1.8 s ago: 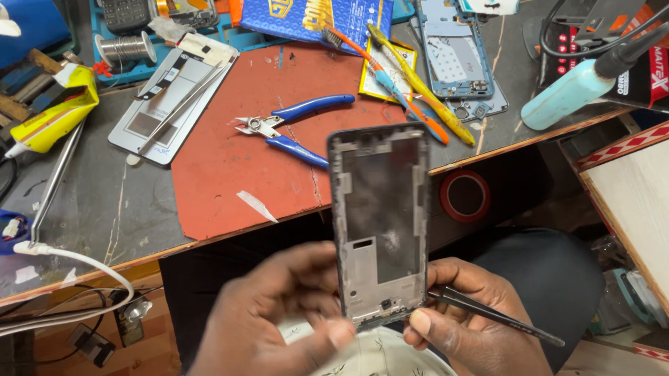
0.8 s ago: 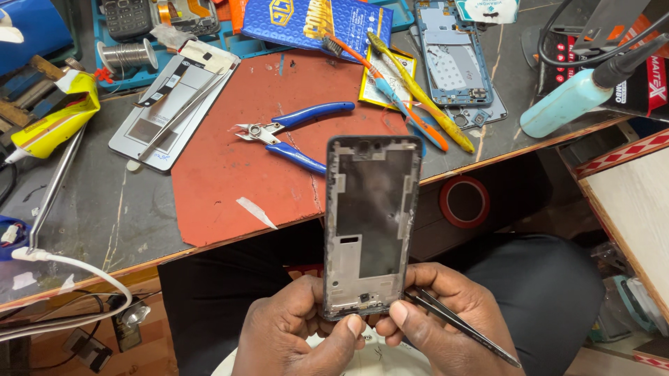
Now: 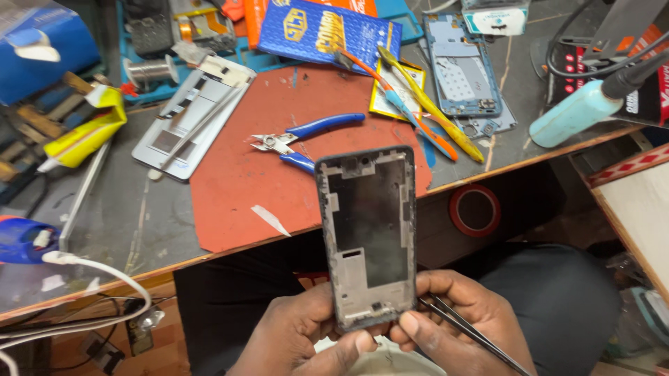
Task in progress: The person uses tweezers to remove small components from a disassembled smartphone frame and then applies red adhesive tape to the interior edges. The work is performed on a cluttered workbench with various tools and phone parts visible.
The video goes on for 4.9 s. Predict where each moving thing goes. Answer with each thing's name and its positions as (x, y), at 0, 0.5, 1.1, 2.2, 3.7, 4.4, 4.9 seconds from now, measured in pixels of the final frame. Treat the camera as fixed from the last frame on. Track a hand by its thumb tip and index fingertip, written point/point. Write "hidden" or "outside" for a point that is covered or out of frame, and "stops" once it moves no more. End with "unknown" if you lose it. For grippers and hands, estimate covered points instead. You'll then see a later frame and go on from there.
smartphone frame with black and silver interior: (369, 238) (331, 279) (290, 269) (240, 259) (275, 177) stops
black tweezers: (473, 334) (414, 334) (503, 278) hidden (341, 111) stops
roll of red adhesive tape: (475, 211) (475, 211) (475, 211) (475, 211) (381, 315) (376, 328) (381, 327)
left hand: (364, 336)/(383, 299) (311, 319)/(331, 250) (259, 294)/(288, 230) (218, 288)/(214, 230) (362, 307)/(350, 267) (334, 295)/(345, 296) (335, 295)/(344, 296)
right hand: (413, 314)/(409, 292) (395, 345)/(383, 319) (452, 281)/(446, 270) (323, 294)/(331, 286) (398, 359)/(391, 343) outside/(392, 360) (398, 373)/(392, 354)

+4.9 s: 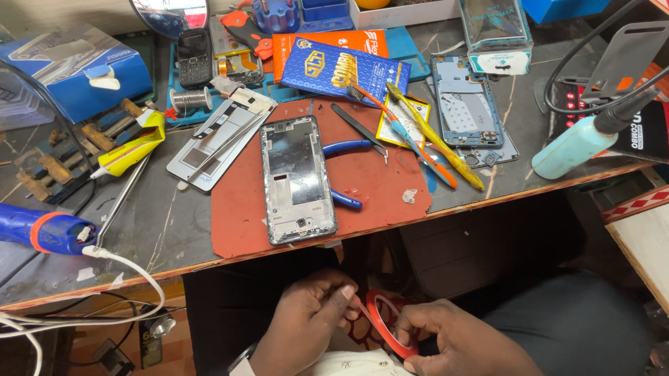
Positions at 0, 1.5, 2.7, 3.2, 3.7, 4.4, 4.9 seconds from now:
roll of red adhesive tape: (392, 324) (358, 320) (380, 344) hidden hidden (358, 302) (374, 300)
blue-handled flush cutters: (337, 173) (337, 173) (337, 173) (339, 166) (438, 125) (398, 337) (390, 328)
left hand: (350, 291)/(359, 294) (319, 321)/(277, 258) (351, 350)/(344, 351) unknown
right hand: (407, 371)/(402, 353) (384, 329)/(371, 325) (401, 342)/(389, 292) (355, 209)/(333, 129) (463, 184)/(471, 121) (400, 361)/(383, 333) (402, 345)/(376, 339)

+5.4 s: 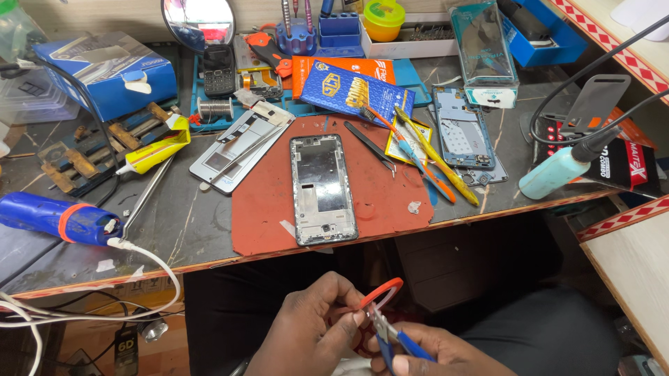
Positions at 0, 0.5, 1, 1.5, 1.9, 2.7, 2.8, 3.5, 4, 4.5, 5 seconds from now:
roll of red adhesive tape: (378, 301) (381, 302) (383, 314) (371, 297) (373, 304) (372, 319) (374, 320) (378, 317) (375, 331) (350, 336) (303, 331)
blue-handled flush cutters: (388, 334) (391, 333) (391, 329) (391, 331) (391, 330) (396, 334) (396, 334) (401, 339) (463, 318) (518, 361) outside
thin strip of red tape: hidden hidden hidden hidden hidden hidden hidden hidden (361, 301) (321, 287) (293, 292)
left hand: (357, 316)/(356, 310) (356, 317)/(357, 312) (360, 323)/(359, 317) (372, 319)/(358, 321) (375, 315)/(360, 320) (364, 302)/(360, 320) (366, 304)/(362, 323) (375, 323)/(360, 334) (353, 310)/(344, 318) (324, 300)/(307, 304) (295, 305)/(276, 301)
right hand: (398, 348)/(371, 347) (401, 343)/(370, 344) (396, 341)/(374, 344) (393, 346)/(364, 342) (400, 344)/(371, 349) (402, 348)/(372, 353) (404, 348)/(373, 353) (389, 355)/(369, 353) (450, 346)/(441, 332) (555, 341)/(496, 328) outside/(558, 356)

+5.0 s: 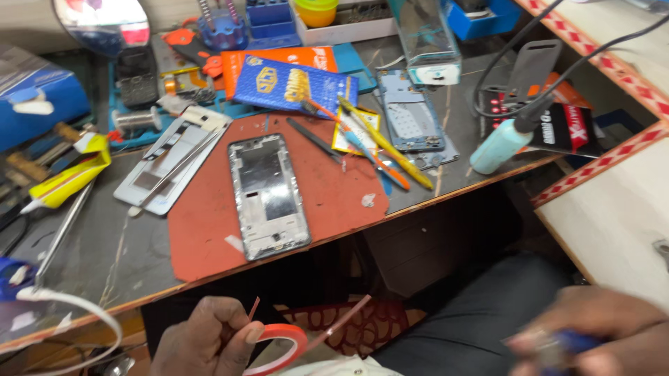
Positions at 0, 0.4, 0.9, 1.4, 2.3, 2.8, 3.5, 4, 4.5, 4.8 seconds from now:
roll of red adhesive tape: (270, 349) (272, 338) (337, 312) (369, 343) (358, 352) (354, 315) (373, 297) (374, 299) (374, 300) (377, 304)
blue-handled flush cutters: (559, 348) (409, 305) (397, 293) (435, 332) (392, 317) (427, 329) (381, 321) (383, 323) (382, 322) (388, 321)
thin strip of red tape: (254, 309) (263, 296) (276, 278) (305, 278) (334, 314) (307, 274) (336, 268) (339, 269) (341, 272) (343, 275)
left hand: (256, 323)/(237, 321) (198, 297)/(204, 292) (273, 303)/(271, 293) (323, 350)/(288, 298) (337, 356)/(323, 327) (328, 305)/(304, 284) (358, 296)/(332, 284) (359, 299)/(335, 286) (360, 302)/(336, 287) (361, 307)/(337, 291)
right hand: (585, 353)/(523, 329) (431, 326)/(400, 291) (378, 332)/(367, 297) (417, 346)/(418, 315) (387, 360)/(382, 328) (428, 341)/(408, 335) (381, 344)/(369, 347) (384, 347)/(364, 350) (382, 347)/(362, 348) (379, 346)/(359, 352)

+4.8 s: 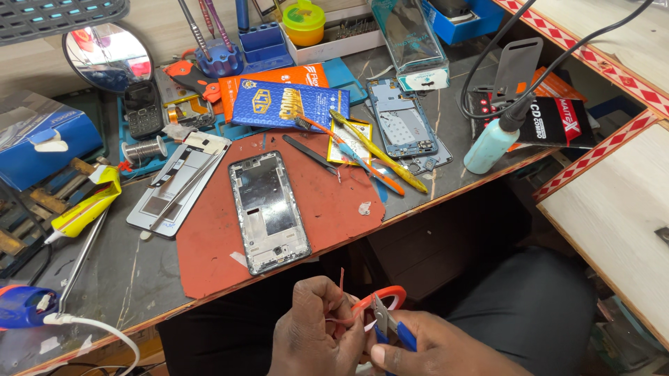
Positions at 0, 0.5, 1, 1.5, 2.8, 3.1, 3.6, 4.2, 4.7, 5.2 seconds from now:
roll of red adhesive tape: (376, 308) (378, 312) (376, 335) (375, 342) (406, 339) (394, 342) (400, 334) (421, 246) (410, 246) (410, 246)
blue-handled flush cutters: (387, 324) (386, 331) (482, 325) (418, 335) (436, 307) (428, 309) (427, 311) (432, 237) (423, 236) (414, 235)
thin strip of red tape: (342, 281) (343, 285) (326, 286) (344, 304) (320, 313) (324, 289) (331, 296) (339, 303) (315, 312) (307, 330)
thin strip of red tape: hidden hidden hidden (355, 345) (343, 309) (349, 286) (371, 261) (361, 283) (353, 311) (403, 327)
left hand: (362, 312)/(336, 298) (358, 318)/(336, 301) (342, 314)/(321, 300) (355, 327)/(332, 314) (348, 359)/(309, 300) (367, 353)/(322, 295) (390, 354)/(351, 276) (369, 335)/(340, 295) (333, 335)/(318, 302) (320, 335)/(305, 328)
right hand: (377, 350)/(361, 357) (371, 363)/(367, 363) outside/(467, 354) (424, 364)/(411, 346) (422, 334)/(424, 314) (418, 342)/(415, 321) (415, 344)/(412, 320) (427, 233)/(427, 217) (421, 267)/(429, 258) (414, 307)/(420, 302)

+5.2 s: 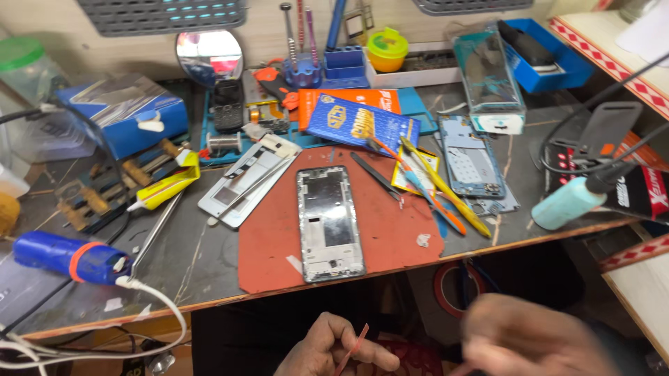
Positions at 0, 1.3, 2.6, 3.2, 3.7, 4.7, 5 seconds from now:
thin strip of red tape: (352, 349) hidden hidden hidden (358, 289) (355, 306) hidden
thin strip of red tape: (460, 370) (342, 217) (345, 224) (340, 222) stops
left hand: (366, 358)/(351, 346) (335, 320)/(330, 248) (344, 330)/(332, 260) (341, 320)/(312, 262) (342, 326)/(351, 287) (335, 336)/(323, 262) (320, 319)/(314, 284)
right hand: (475, 351)/(479, 348) (333, 192)/(342, 186) (335, 191)/(355, 175) (386, 248)/(394, 240) (389, 293)/(366, 271) (380, 281)/(383, 273) (390, 224)/(388, 221)

